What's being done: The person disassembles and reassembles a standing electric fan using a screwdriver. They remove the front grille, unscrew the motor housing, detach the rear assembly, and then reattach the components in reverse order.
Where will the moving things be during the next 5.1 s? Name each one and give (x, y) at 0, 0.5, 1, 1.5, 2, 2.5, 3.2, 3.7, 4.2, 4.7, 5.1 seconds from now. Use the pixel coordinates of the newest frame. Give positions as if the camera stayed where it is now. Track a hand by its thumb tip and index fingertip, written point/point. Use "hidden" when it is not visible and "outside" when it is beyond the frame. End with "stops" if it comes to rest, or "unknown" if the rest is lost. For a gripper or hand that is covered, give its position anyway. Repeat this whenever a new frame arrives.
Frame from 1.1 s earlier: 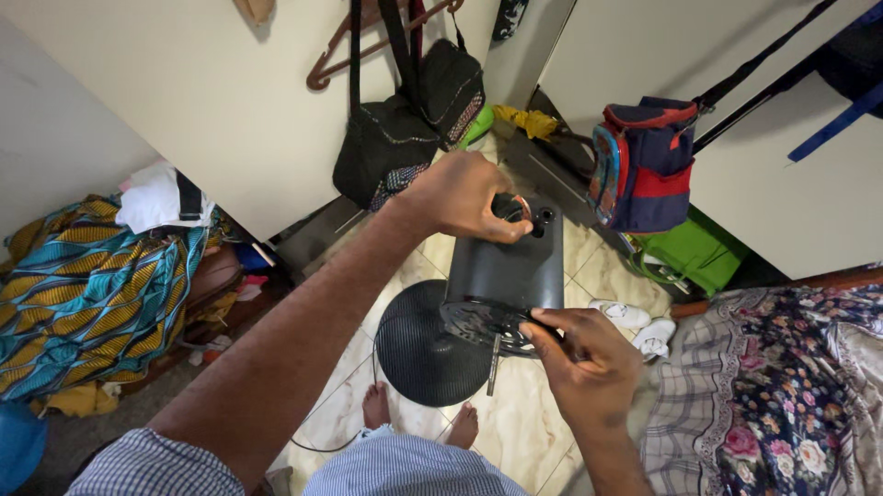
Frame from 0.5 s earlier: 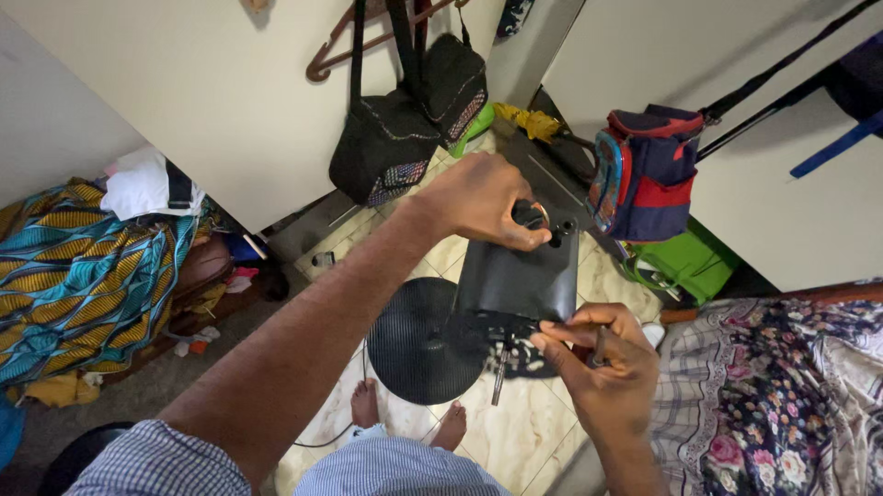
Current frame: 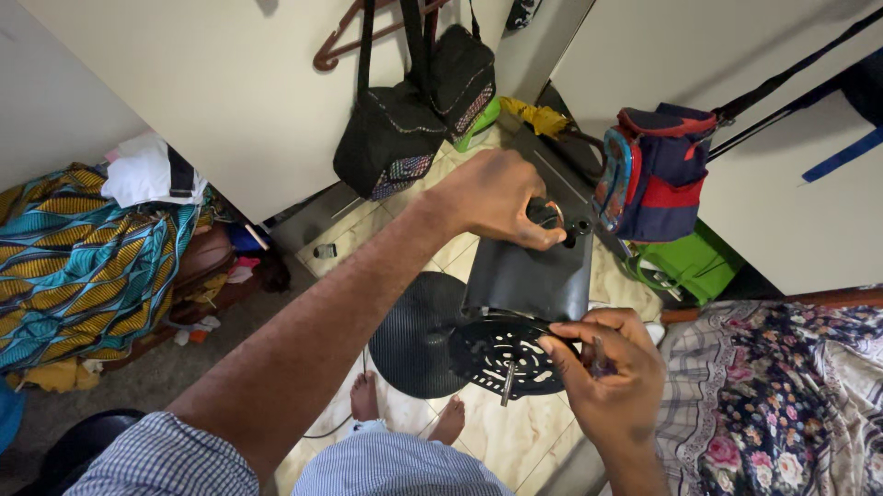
screwdriver with purple handle: (596, 358) (597, 361) (599, 361) (586, 369) (597, 366) (594, 389) (580, 390) (575, 388) (581, 378) (590, 364) (587, 355)
round black perforated motor cover plate: (508, 358) (517, 348) (514, 348) (516, 346) (523, 350) (526, 367) (514, 369) (522, 349) (533, 345) (540, 334) (539, 327)
left hand: (553, 242)/(515, 210) (557, 246)/(526, 214) (555, 249)/(525, 218) (554, 253)/(543, 225) (571, 269)/(552, 230) (539, 275)/(533, 214) (487, 375)/(476, 231) (500, 350)/(502, 233) (523, 349)/(516, 238) (532, 346)/(503, 216) (533, 336)/(509, 231)
right hand: (547, 342)/(561, 323) (548, 344)/(566, 326) (552, 342)/(581, 334) (546, 342)/(572, 319) (561, 339)/(580, 317) (558, 358)/(586, 325) (553, 362)/(578, 324) (547, 356)/(574, 319) (549, 351)/(576, 316) (554, 338)/(582, 303) (558, 334)/(594, 291)

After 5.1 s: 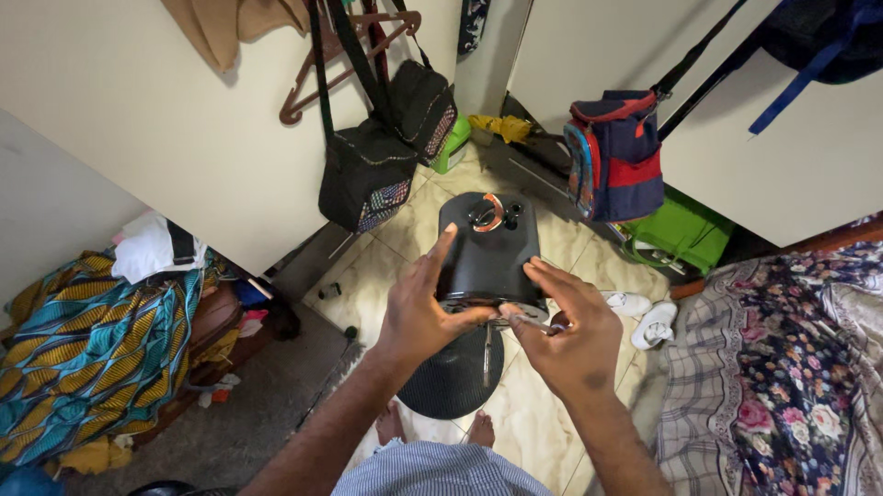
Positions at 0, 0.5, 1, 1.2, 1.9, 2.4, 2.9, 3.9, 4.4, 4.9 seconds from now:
screwdriver with purple handle: (538, 324) (547, 330) (534, 328) (536, 324) (604, 328) (601, 347) (546, 379) (543, 394) (557, 376) (556, 381)
left hand: (494, 319)/(447, 227) (496, 318)/(461, 229) (491, 319)/(486, 229) (491, 316)/(484, 227) (495, 317)/(480, 233) (494, 317)/(480, 231) (493, 316)/(481, 229) (500, 316)/(485, 227) (497, 308)/(483, 223) (494, 305)/(478, 222)
right hand: (510, 311)/(533, 266) (507, 311)/(534, 274) (510, 309)/(526, 275) (511, 306)/(527, 274) (556, 319)/(582, 286) (576, 357)/(601, 296) (527, 389)/(545, 348) (537, 383)/(537, 363) (552, 398)/(569, 372) (557, 407)/(578, 380)

